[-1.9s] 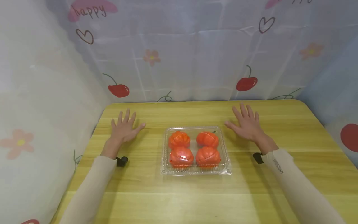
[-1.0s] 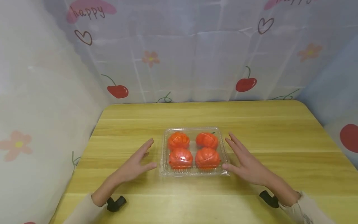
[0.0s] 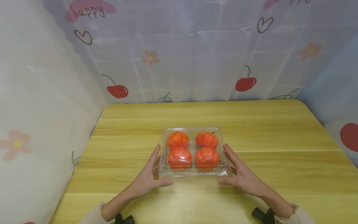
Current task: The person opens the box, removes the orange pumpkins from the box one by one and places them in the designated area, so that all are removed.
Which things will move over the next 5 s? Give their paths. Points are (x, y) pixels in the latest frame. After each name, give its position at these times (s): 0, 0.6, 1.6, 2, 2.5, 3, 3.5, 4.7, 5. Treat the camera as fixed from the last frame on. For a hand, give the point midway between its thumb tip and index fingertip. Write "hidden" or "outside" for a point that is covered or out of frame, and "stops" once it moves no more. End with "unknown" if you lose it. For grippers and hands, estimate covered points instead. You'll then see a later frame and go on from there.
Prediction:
clear plastic clamshell box: (194, 152) (194, 152) (193, 152) (193, 152) (193, 152) (193, 152) (193, 151) (192, 146) (191, 145)

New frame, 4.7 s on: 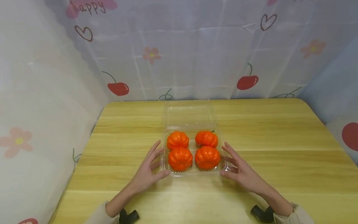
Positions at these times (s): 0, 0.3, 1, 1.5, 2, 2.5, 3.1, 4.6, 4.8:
right hand: (222, 157) (222, 155) (200, 142) (180, 137) (174, 135) stops

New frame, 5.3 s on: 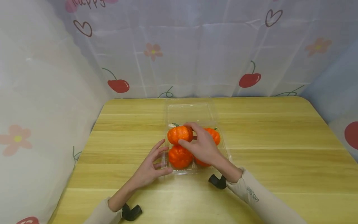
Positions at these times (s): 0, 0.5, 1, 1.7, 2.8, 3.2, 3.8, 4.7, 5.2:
small orange pumpkin: (180, 135) (183, 135) (190, 137) (200, 139) (213, 139) (219, 140) (227, 140) (244, 138) (246, 136)
right hand: (182, 134) (186, 133) (192, 138) (200, 140) (213, 138) (219, 138) (227, 138) (244, 136) (247, 133)

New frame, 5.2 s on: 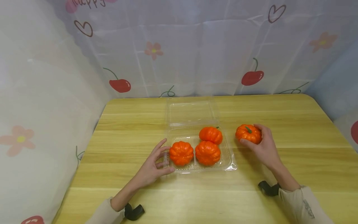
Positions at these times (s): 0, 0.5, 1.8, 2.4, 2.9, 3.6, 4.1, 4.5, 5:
right hand: (250, 132) (251, 133) (251, 137) (215, 137) (180, 139) (176, 145) (178, 149) stops

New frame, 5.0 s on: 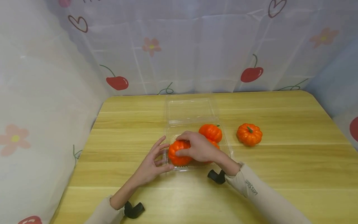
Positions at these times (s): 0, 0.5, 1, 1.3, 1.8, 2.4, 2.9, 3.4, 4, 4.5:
orange pumpkin with long stem: (180, 152) (180, 151) (181, 147) (184, 147) (189, 144) (192, 141) (194, 142) (199, 145) (207, 146) (216, 146)
right hand: (177, 148) (177, 146) (180, 142) (182, 144) (188, 142) (193, 141) (196, 141) (200, 142) (207, 143) (217, 144)

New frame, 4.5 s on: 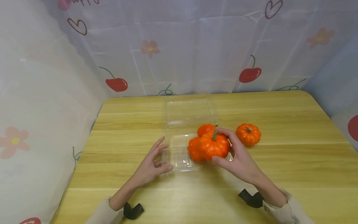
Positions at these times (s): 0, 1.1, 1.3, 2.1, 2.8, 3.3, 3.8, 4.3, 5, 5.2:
orange pumpkin with long stem: (214, 146) (260, 140) (267, 138) (277, 138) (274, 138) stops
right hand: (216, 144) (260, 140) (268, 138) (278, 136) (274, 138) (277, 136) (286, 136) (266, 139) (213, 147) (206, 147)

